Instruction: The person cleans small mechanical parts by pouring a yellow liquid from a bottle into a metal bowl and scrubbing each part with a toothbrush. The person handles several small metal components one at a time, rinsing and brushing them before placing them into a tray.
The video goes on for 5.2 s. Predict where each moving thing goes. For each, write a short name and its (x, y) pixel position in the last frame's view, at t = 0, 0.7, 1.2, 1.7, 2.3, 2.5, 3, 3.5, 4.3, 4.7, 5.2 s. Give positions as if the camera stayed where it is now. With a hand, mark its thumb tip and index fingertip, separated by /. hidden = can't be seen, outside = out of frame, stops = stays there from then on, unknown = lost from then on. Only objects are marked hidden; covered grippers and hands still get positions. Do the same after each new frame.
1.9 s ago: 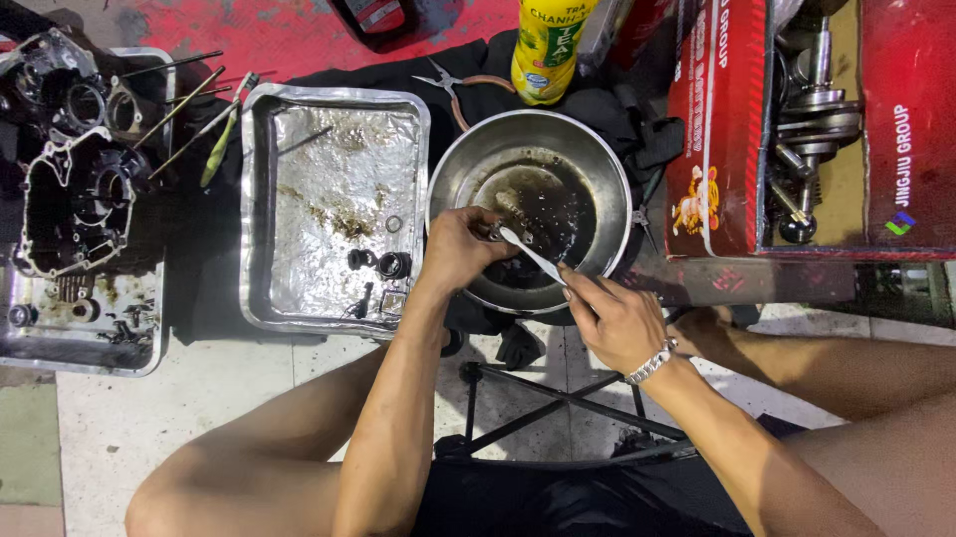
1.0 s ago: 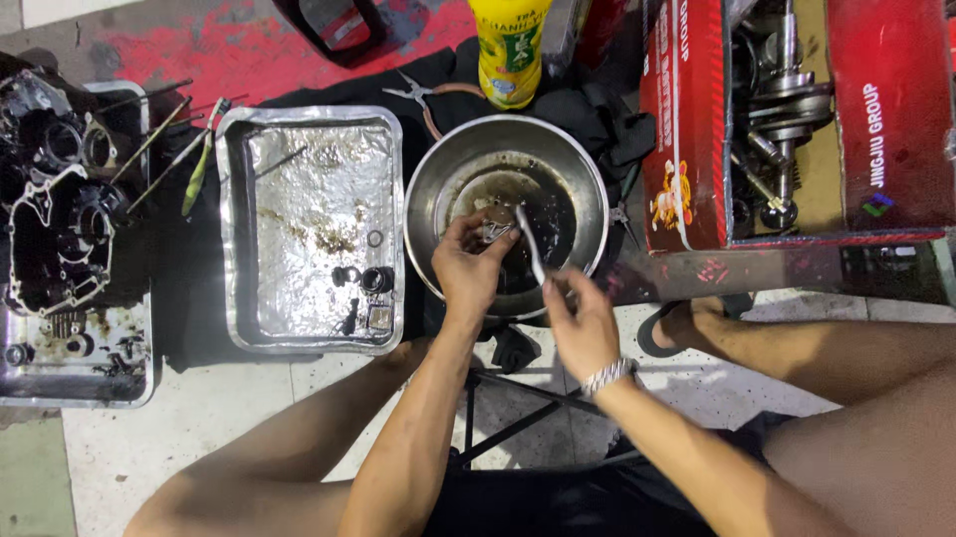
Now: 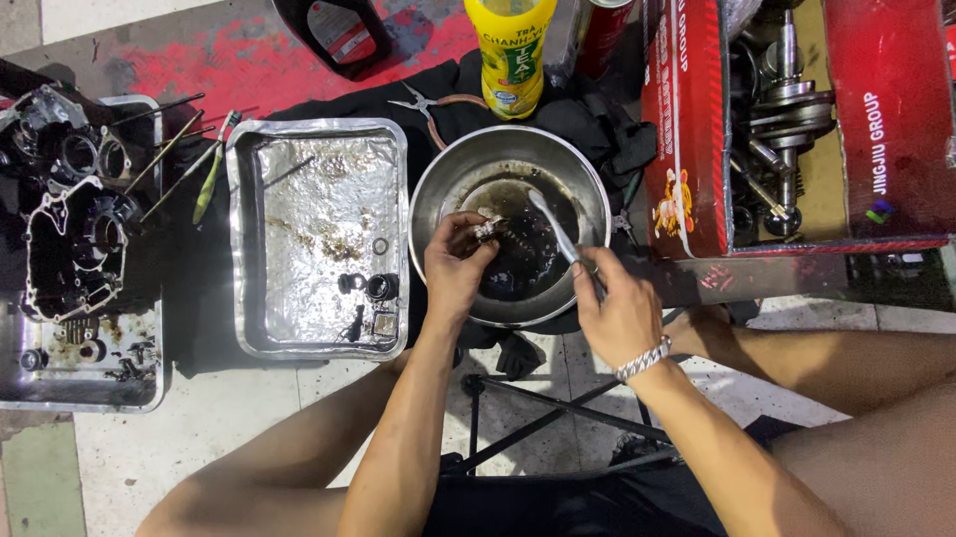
white toothbrush: (565, 242) (531, 264) (569, 253) (513, 237) stops
yellow tea bottle: (511, 48) (511, 48) (511, 48) (512, 32) (563, 164) (614, 282) (624, 286) (630, 283) (641, 305) (636, 308) (633, 281)
small metal pump housing: (484, 230) (485, 228) (477, 221) (478, 212) (489, 205) (494, 202) (509, 205) (513, 204) (507, 214) (505, 207) (509, 203)
left hand: (497, 244)/(483, 222) (502, 234)/(490, 218) (484, 226)/(471, 216) (469, 219)/(468, 203) (479, 212)/(481, 196) (485, 215)/(485, 194) (505, 213)/(507, 197) (502, 210)/(507, 199) (504, 225)/(496, 201) (492, 220)/(497, 205) (502, 223)/(481, 213)
right hand: (577, 268)/(580, 252) (549, 293)/(549, 274) (576, 272)/(593, 262) (495, 77)/(563, 10) (568, 225)/(611, 122) (607, 312)/(635, 227) (605, 303)/(632, 237) (611, 303)/(641, 241) (622, 331)/(656, 275) (619, 329)/(650, 267) (610, 305)/(642, 241)

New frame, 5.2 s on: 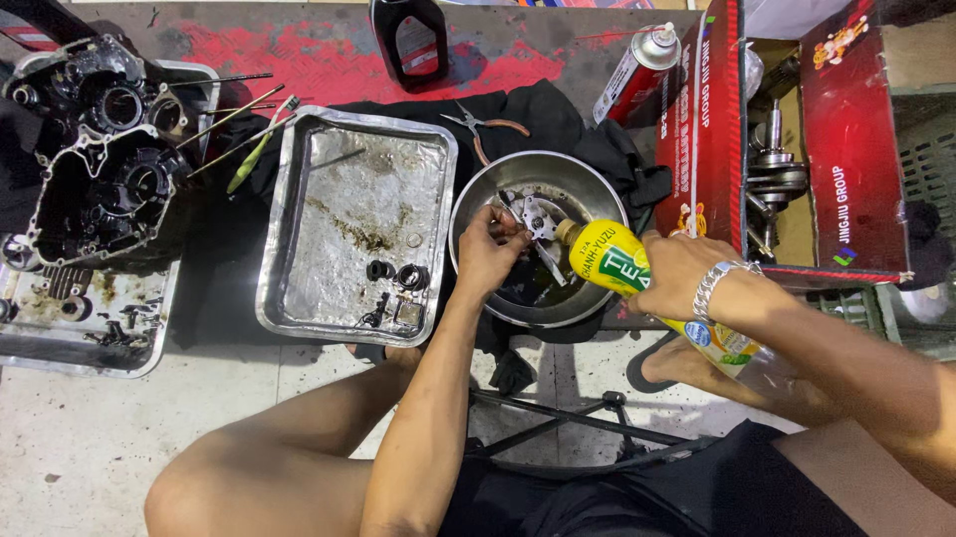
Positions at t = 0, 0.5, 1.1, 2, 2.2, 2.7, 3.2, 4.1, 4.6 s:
yellow tea bottle: (657, 285) (655, 275) (671, 153) (605, 57) (589, 58) (586, 63) (591, 73) stops
small metal pump housing: (536, 219) (534, 218) (519, 215) (524, 221) (527, 219) (528, 219) (503, 223) (569, 228) (537, 236)
left hand: (528, 236)/(509, 225) (520, 234)/(507, 222) (515, 225)/(502, 209) (512, 239)/(507, 218) (515, 237)/(512, 226) (516, 236)/(507, 220) (514, 231)/(496, 219) (485, 213)/(483, 207) (506, 229)/(504, 251)
right hand: (627, 309)/(654, 261) (627, 295)/(663, 253) (621, 191)/(655, 149) (559, 89)/(610, 49) (548, 97)/(597, 50) (546, 103)/(594, 58) (561, 156)/(592, 126) (576, 235)/(583, 231) (567, 265)/(559, 250)

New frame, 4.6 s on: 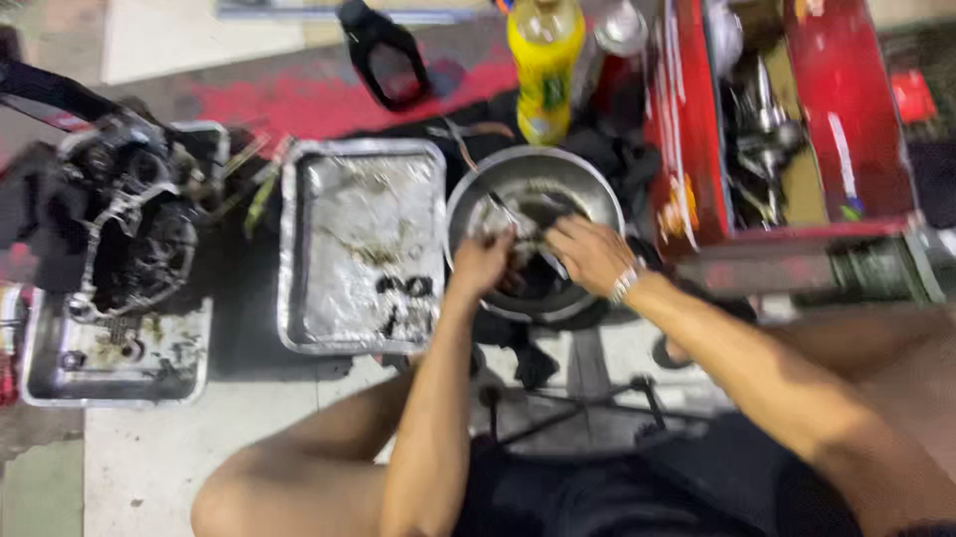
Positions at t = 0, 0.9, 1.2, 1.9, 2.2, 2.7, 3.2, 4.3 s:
small metal pump housing: (532, 228) (571, 208) (567, 216) (543, 240) (539, 243) (494, 224) (502, 209) (494, 222)
left hand: (502, 225)/(504, 247) (483, 200)/(484, 204) (486, 213)/(485, 219) (523, 264)/(525, 224) (540, 263)/(534, 214) (515, 221)/(490, 194) (522, 211)/(496, 184) (500, 234)/(488, 209)
right hand: (563, 253)/(553, 240) (560, 215)/(579, 189) (555, 222)/(569, 190) (541, 258)/(544, 214) (542, 260)/(552, 199) (570, 261)/(572, 236) (574, 267)/(578, 241) (563, 268)/(565, 247)

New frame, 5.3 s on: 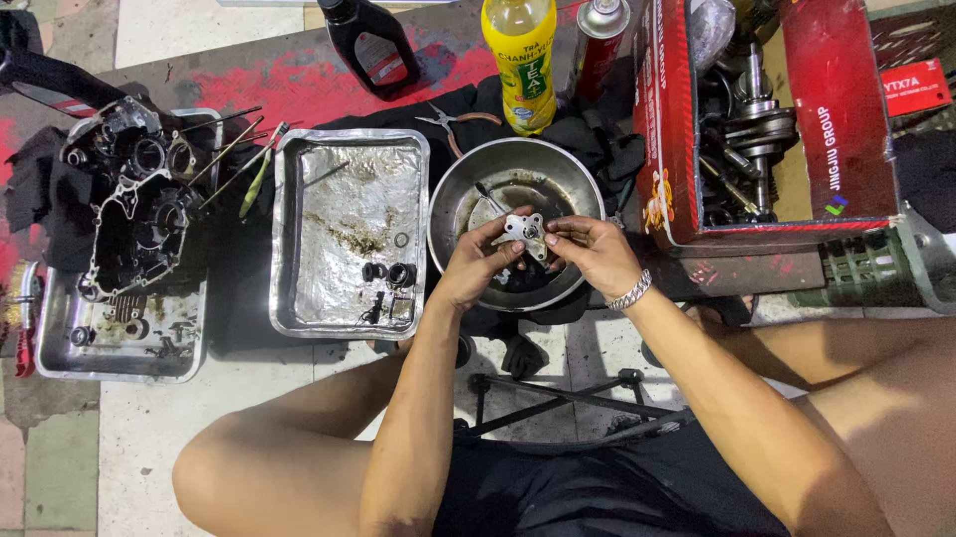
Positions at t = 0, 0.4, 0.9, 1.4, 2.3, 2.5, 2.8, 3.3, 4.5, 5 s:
yellow tea bottle: (523, 60) (523, 60) (523, 60) (523, 60) (523, 60) (523, 60) (523, 60) (515, 44) (605, 284) (608, 270)
small metal pump housing: (527, 234) (526, 230) (485, 230) (479, 193) (521, 236) (517, 235) (484, 233) (479, 214) (493, 215) (495, 215)
left hand: (525, 249)/(531, 213) (521, 244)/(526, 210) (491, 231)/(493, 206) (480, 183)/(487, 180) (514, 259)/(513, 209) (510, 256)/(512, 207) (491, 247)/(490, 213) (478, 234)/(467, 201) (498, 236)/(484, 200) (497, 234)/(485, 200)
right hand: (550, 239)/(545, 230) (549, 239)/(540, 230) (566, 219)/(564, 210) (561, 251)/(563, 237) (555, 240)/(545, 230) (554, 240)/(543, 231) (552, 187)/(569, 158) (505, 76)/(530, 33) (587, 304)/(617, 259) (587, 292)/(617, 248)

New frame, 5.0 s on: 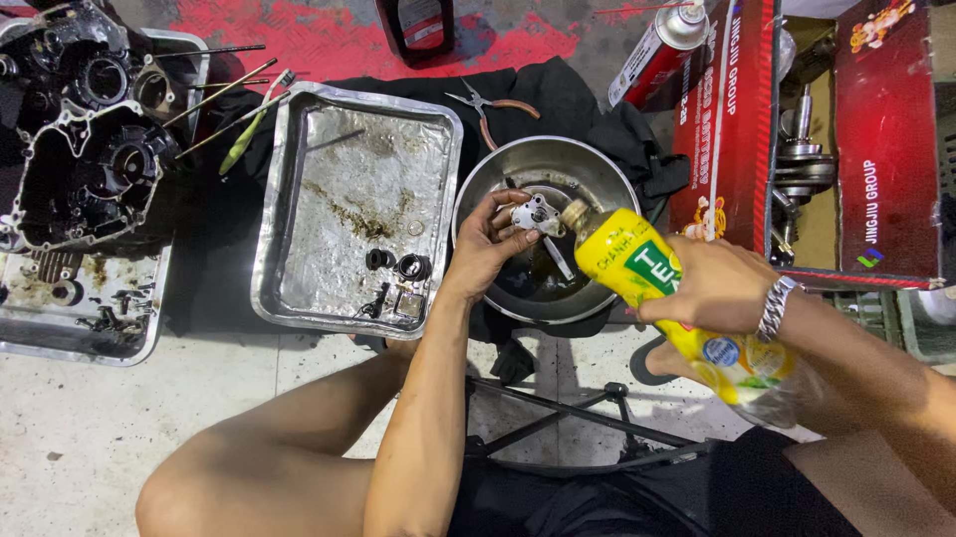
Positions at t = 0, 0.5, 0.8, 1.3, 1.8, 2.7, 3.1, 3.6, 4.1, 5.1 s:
yellow tea bottle: (677, 298) (637, 52) (597, 51) (601, 61) stops
small metal pump housing: (536, 218) (534, 220) (533, 221) (536, 225) (532, 228) (555, 230) (591, 215) (574, 224) (587, 227) (585, 241)
left hand: (536, 239)/(526, 200) (530, 238)/(522, 201) (535, 242)/(529, 204) (532, 248)/(547, 208) (532, 251)/(543, 211) (534, 238)/(535, 213) (521, 210)/(520, 197) (523, 212)/(524, 200) (526, 216)/(524, 205) (528, 219)/(527, 210)
right hand: (639, 315)/(666, 272) (599, 75)/(639, 22) (565, 68)/(598, 31) (562, 84)/(603, 43) (587, 118)/(645, 81) (559, 245)/(563, 225) (576, 233)/(596, 212) (561, 238)/(582, 224) (575, 241)/(596, 227) (604, 221)/(582, 236)

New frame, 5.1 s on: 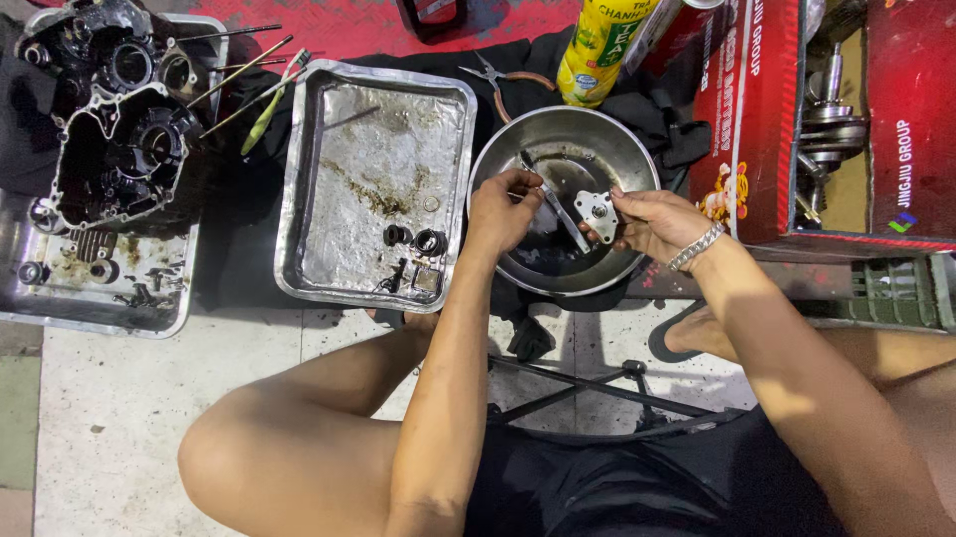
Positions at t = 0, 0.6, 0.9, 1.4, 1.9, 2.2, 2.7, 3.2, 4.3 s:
white toothbrush: (557, 206) (557, 206) (557, 206) (557, 206) (557, 206) (557, 206) (557, 206) (557, 206) (567, 167)
small metal pump housing: (597, 215) (600, 194) (594, 202) (576, 211) (704, 124) (766, 102) hidden hidden hidden
large black metal ring: (430, 242) (430, 242) (430, 242) (430, 242) (430, 242) (430, 242) (430, 242) (430, 242) (495, 207)
left hand: (539, 193)/(538, 184) (538, 191)/(535, 184) (539, 191)/(537, 181) (550, 206)/(540, 210) (697, 123)/(679, 122) (769, 65)/(766, 57) (829, 34)/(821, 20) (368, 213)/(371, 204) (496, 229)/(492, 195)
right hand: (617, 193)/(594, 210) (589, 204)/(612, 188) (582, 223)/(594, 195) (568, 234)/(581, 182) (679, 271)/(689, 211) (667, 269)/(651, 234) (655, 279)/(647, 256) (615, 250)/(606, 215) (587, 217)/(579, 200)

